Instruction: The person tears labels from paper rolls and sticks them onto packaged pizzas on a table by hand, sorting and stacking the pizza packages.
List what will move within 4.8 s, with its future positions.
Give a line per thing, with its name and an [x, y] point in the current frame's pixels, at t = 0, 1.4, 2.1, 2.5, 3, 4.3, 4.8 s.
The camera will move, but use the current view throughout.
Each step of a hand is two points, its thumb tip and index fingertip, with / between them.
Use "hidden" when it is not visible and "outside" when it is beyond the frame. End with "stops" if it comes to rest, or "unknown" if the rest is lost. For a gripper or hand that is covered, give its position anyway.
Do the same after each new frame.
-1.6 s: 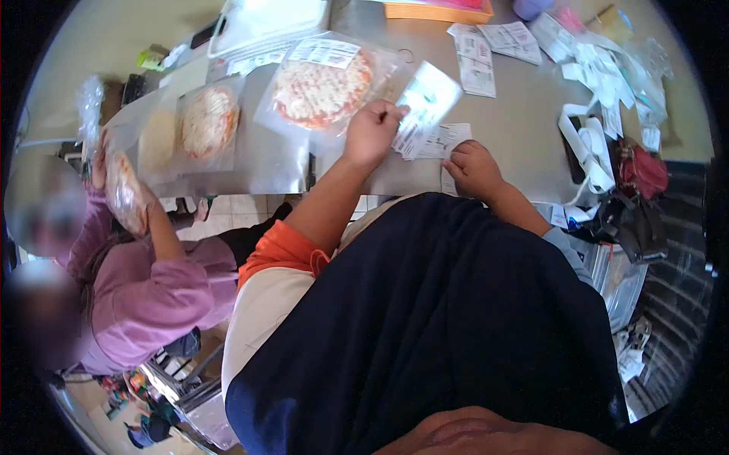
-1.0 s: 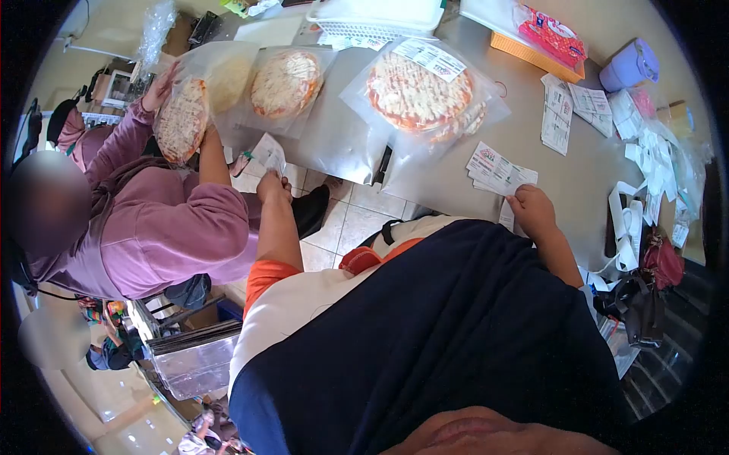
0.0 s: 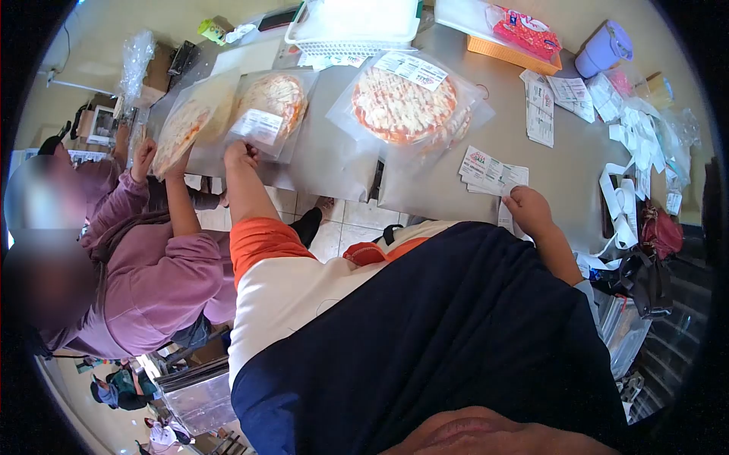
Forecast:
white sticker strip: [506, 214] [518, 214] [534, 221] [528, 219] [528, 219] [525, 219] [518, 219]
printed pizza label: [259, 125] [385, 91] stops
printed pizza label: [493, 171] [493, 171] [493, 171] [493, 171] [493, 171] [504, 179] [508, 175]
pizza in clear bag: [272, 107] [407, 94] [401, 98] stops
left hand: [246, 139]/[246, 141] [365, 98]/[370, 103] [525, 210]/[532, 198] [522, 210]/[533, 204] [524, 205]/[528, 196] [479, 182]/[492, 154] [494, 155]/[497, 151]
right hand: [505, 199]/[513, 203] [523, 193]/[526, 199] [542, 184]/[538, 201] [541, 183]/[536, 200] [544, 184]/[536, 199] [524, 205]/[527, 209] [518, 208]/[521, 208]

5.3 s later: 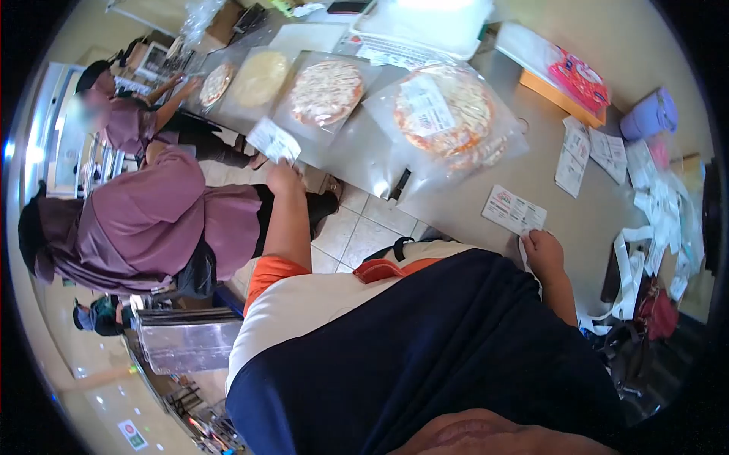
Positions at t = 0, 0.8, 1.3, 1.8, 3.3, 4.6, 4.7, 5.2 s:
white sticker strip: [525, 253] [525, 255] [524, 253] [526, 258] [544, 261] [538, 254] [538, 254] [534, 249]
printed pizza label: [275, 141] [306, 105] [307, 90] [372, 70] [478, 83] stops
pizza in clear bag: [326, 93] [326, 93] [323, 92] [422, 82] [451, 107] stops
left hand: [283, 158]/[287, 160] [294, 120]/[297, 123] [290, 86]/[293, 84] [344, 34]/[353, 38] [546, 244]/[549, 237] [507, 214]/[521, 195] [511, 208]/[520, 193] [514, 205]/[522, 191]
right hand: [525, 238]/[532, 245] [524, 239]/[531, 246] [525, 242]/[529, 246] [525, 241]/[528, 245] [574, 233]/[559, 242] [538, 249]/[538, 253] [539, 249]/[540, 253] [531, 245]/[533, 248]

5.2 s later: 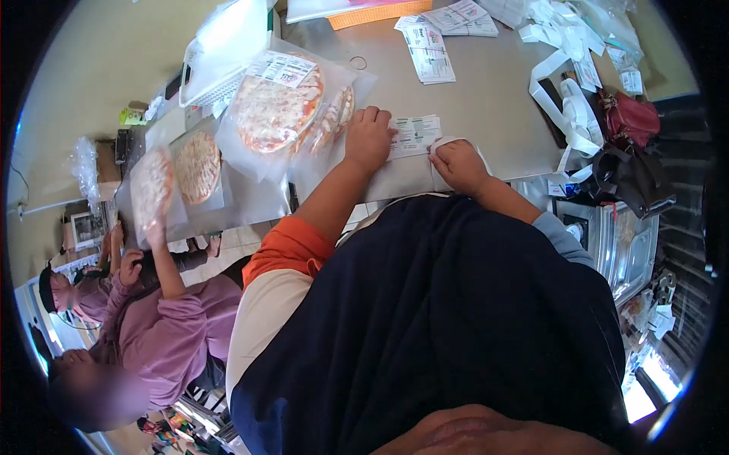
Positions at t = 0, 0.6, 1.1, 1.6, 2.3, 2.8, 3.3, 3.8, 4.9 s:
white sticker strip: [439, 159] [433, 157] [424, 168] [428, 166] [433, 167] [433, 170] [431, 171] [446, 167] [457, 164]
printed pizza label: [413, 134] [416, 130] [220, 216] [196, 190] [227, 144] [278, 86] [261, 94] stops
pizza in clear bag: [153, 189] [153, 189] [153, 189] [153, 189] [165, 208] [256, 119] stops
left hand: [392, 136]/[388, 119] [382, 127]/[384, 122] [230, 230]/[236, 231] [193, 204]/[197, 202] [124, 186]/[129, 183] [190, 129]/[200, 126] [386, 166]/[387, 141] [399, 167]/[398, 123] [432, 177]/[429, 165]
right hand: [432, 158]/[438, 158] [428, 161]/[438, 161] [421, 151]/[435, 156] [427, 152]/[434, 154] [431, 147]/[443, 152] [425, 147]/[439, 152] [427, 152]/[441, 157] [449, 144]/[454, 156] [445, 153]/[444, 168]

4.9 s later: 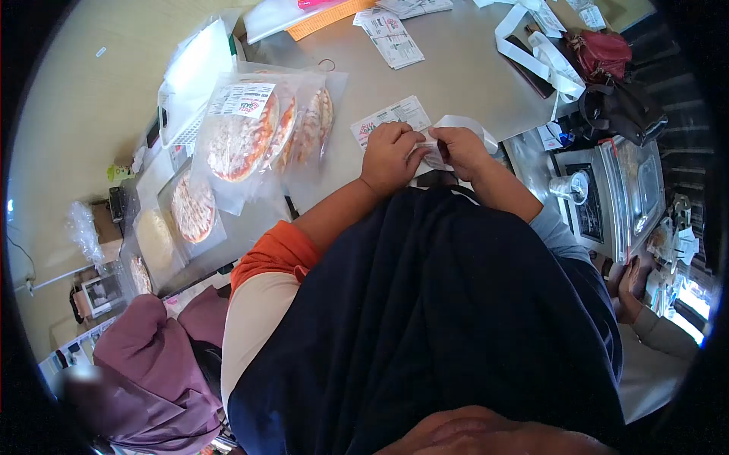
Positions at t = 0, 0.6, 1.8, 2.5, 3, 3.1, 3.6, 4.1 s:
white sticker strip: [447, 134] [448, 128] [433, 141] [427, 146] [426, 152] stops
printed pizza label: [390, 118] [406, 117] [397, 118] [253, 111] [218, 268] [221, 260] [211, 260] [213, 257]
left hand: [425, 151]/[419, 140] [398, 122]/[395, 119] [377, 124]/[363, 118] [226, 155]/[227, 150] [227, 277]/[227, 276] [227, 273]/[229, 272] [210, 272]/[212, 269] [220, 271]/[221, 269]
right hand: [432, 127]/[435, 142] [438, 121]/[437, 134] [433, 134]/[425, 129] [424, 136]/[420, 133] stops

